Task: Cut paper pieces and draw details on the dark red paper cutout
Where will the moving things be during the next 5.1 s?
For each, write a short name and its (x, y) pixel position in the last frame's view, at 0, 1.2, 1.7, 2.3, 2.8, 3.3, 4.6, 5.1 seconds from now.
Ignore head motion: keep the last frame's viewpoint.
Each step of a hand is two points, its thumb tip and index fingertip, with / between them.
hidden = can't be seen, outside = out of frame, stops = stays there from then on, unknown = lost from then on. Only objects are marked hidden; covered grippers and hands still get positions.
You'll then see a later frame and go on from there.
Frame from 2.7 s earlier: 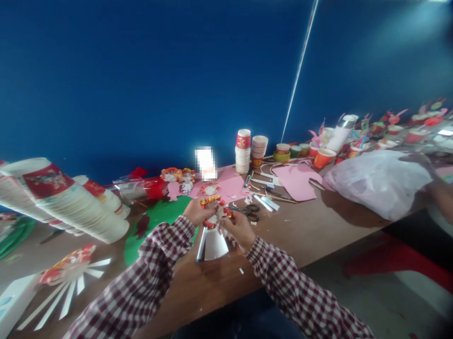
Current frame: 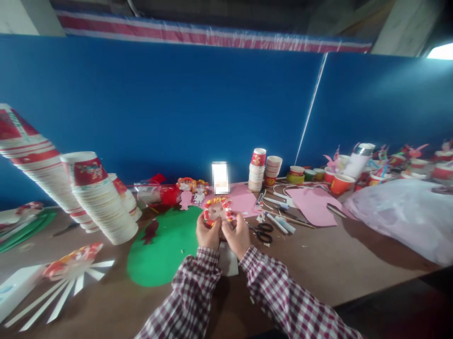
right hand: (225, 221)/(227, 214) (227, 218)/(227, 224) (227, 218)/(227, 224) (227, 220)/(229, 226) (228, 221)/(230, 227) (227, 221)/(230, 227) (226, 221)/(226, 225) (226, 222)/(227, 224)

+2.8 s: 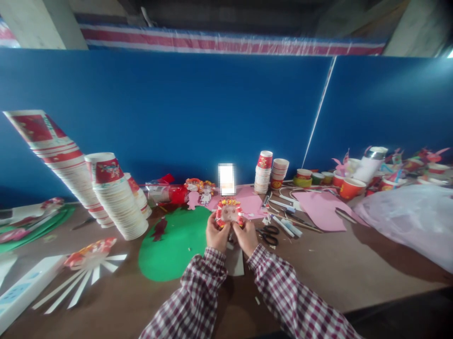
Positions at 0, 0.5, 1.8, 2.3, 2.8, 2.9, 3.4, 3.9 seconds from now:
right hand: (234, 221)/(236, 227) (233, 221)/(236, 228) (233, 222)/(232, 226) (232, 222)/(233, 224) (235, 222)/(234, 218) (235, 218)/(233, 214) (236, 216)/(236, 214) (235, 222)/(236, 219)

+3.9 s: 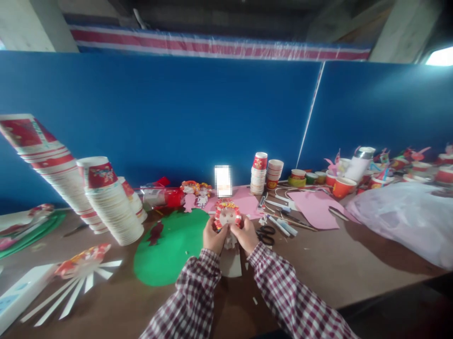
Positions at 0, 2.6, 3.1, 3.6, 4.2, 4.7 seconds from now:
red and white paper figure cutout: (227, 217) (195, 193) stops
white paper piece: (231, 263) (231, 263) (231, 263) (231, 263) (221, 259) (225, 258)
left hand: (229, 224)/(221, 216) (205, 216)/(199, 206) (207, 216)/(201, 206) (206, 217)/(201, 206) (199, 234)/(197, 226) (171, 246)/(162, 241)
right hand: (231, 224)/(233, 221) (193, 185)/(196, 184) unknown

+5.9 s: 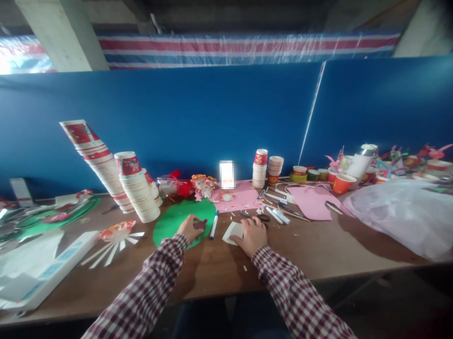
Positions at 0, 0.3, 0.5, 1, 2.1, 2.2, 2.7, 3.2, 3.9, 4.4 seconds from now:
dark red paper cutout: (200, 225) (202, 227) (207, 226) (225, 229) (230, 233) stops
left hand: (203, 225)/(200, 221) (205, 220)/(206, 218) (210, 223)/(212, 218) (228, 225)/(226, 223) (230, 225)/(230, 224) (229, 225)/(230, 224) (229, 223)/(230, 223) (229, 223)/(230, 224) (229, 225)/(230, 224) (233, 229)/(229, 224)
right hand: (231, 236)/(241, 223) (233, 235)/(240, 224) (240, 227)/(237, 224) (240, 225)/(237, 223) stops

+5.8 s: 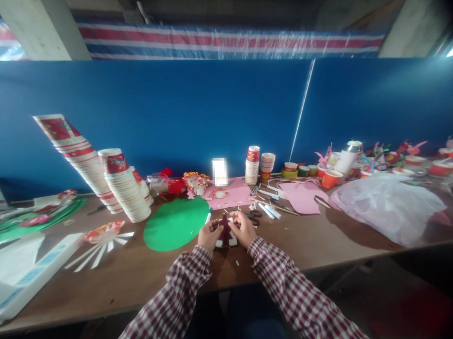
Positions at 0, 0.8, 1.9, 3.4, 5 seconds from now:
left hand: (226, 225)/(222, 220) (224, 223)/(221, 220) (165, 226)/(158, 220) (159, 222)/(155, 219) (168, 212)/(164, 210)

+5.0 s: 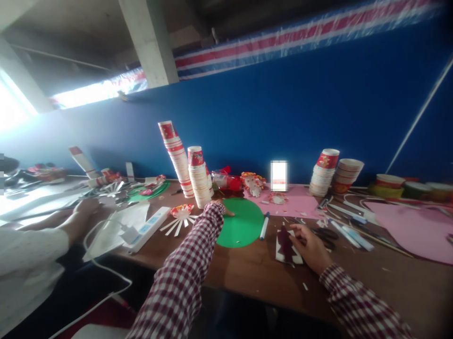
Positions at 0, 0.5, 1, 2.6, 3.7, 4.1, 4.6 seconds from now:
dark red paper cutout: (285, 243) (286, 243) (289, 244) hidden (334, 214) (361, 221) (319, 217)
green paper circle: (237, 221) hidden hidden (229, 181) (280, 243) (295, 260) (288, 253)
right hand: (291, 235)/(290, 228) (292, 235)/(290, 227) (294, 237)/(288, 227) (251, 195)/(250, 193) (344, 209)/(348, 209) (358, 212)/(365, 212) (321, 209)/(323, 213)

